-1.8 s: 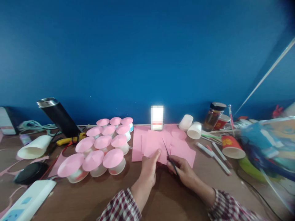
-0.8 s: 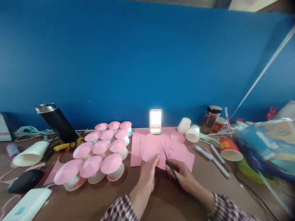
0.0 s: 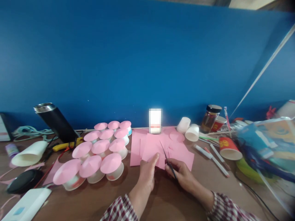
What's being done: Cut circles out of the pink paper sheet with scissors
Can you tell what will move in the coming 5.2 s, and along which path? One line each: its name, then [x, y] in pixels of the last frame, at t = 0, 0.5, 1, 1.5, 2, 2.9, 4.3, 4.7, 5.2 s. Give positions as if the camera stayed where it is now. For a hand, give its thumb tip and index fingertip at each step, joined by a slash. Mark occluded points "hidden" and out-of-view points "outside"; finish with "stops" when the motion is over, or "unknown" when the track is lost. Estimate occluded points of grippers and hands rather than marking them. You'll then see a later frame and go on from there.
right hand: [164, 168]/[167, 171] [164, 167]/[167, 172] [163, 168]/[168, 172] [164, 167]/[167, 171] [163, 170]/[163, 168] [169, 160]/[167, 151] [167, 168]/[164, 166] [168, 173]/[165, 172] [167, 174]/[164, 174]

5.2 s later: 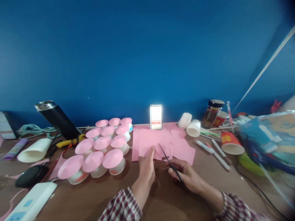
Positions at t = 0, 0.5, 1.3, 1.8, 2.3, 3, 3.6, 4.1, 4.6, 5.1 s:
small pink paper sheet: [151, 143] [151, 143] [153, 144] [156, 146] [154, 145] [151, 143] [154, 145] stops
left hand: [154, 146]/[153, 149] [154, 145]/[154, 148] [156, 147]/[156, 149] [163, 149]/[160, 153] unknown
right hand: [168, 168]/[166, 168] [167, 169]/[166, 168] [168, 169]/[166, 166] [168, 164]/[168, 163] [171, 164]/[167, 162] [168, 168]/[166, 168] [169, 167]/[166, 166] [170, 165]/[168, 163] [170, 164]/[167, 162] [169, 165]/[165, 162]

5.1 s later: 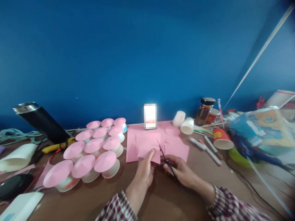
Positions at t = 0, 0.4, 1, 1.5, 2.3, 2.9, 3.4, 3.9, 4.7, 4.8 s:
small pink paper sheet: [149, 147] [145, 143] [145, 142] [145, 142] [148, 144] [153, 147] stops
left hand: [156, 149]/[157, 152] [150, 147]/[150, 147] [148, 146]/[146, 144] [148, 146]/[147, 145] [153, 148]/[151, 148] [159, 150]/[156, 151] [159, 151]/[156, 150] [159, 151]/[156, 150] [156, 151]/[156, 150] [156, 150]/[156, 150]
right hand: [163, 164]/[159, 161] [164, 166]/[160, 163] [164, 167]/[161, 166] [164, 168]/[161, 167] [164, 165]/[160, 164] [164, 163]/[166, 167] stops

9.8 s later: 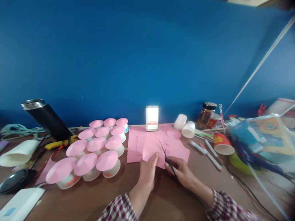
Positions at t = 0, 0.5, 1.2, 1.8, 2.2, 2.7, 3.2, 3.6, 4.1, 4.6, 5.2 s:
right hand: [164, 164]/[169, 170] [164, 164]/[167, 170] [164, 165]/[168, 171] [164, 166]/[166, 169] [164, 166]/[166, 169] [164, 166]/[167, 170] [163, 166]/[168, 171] [163, 166]/[167, 171] [163, 166]/[163, 166] [164, 166]/[166, 170] [163, 166]/[165, 169]

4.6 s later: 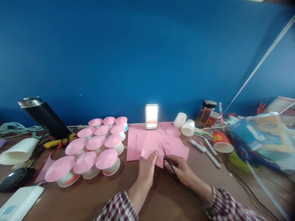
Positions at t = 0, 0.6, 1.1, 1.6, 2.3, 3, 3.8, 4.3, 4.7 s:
right hand: [163, 164]/[165, 167] [163, 164]/[164, 167] [163, 163]/[162, 164] [163, 163]/[165, 167] [164, 162]/[161, 161] [164, 162]/[162, 161] [164, 162]/[164, 165] stops

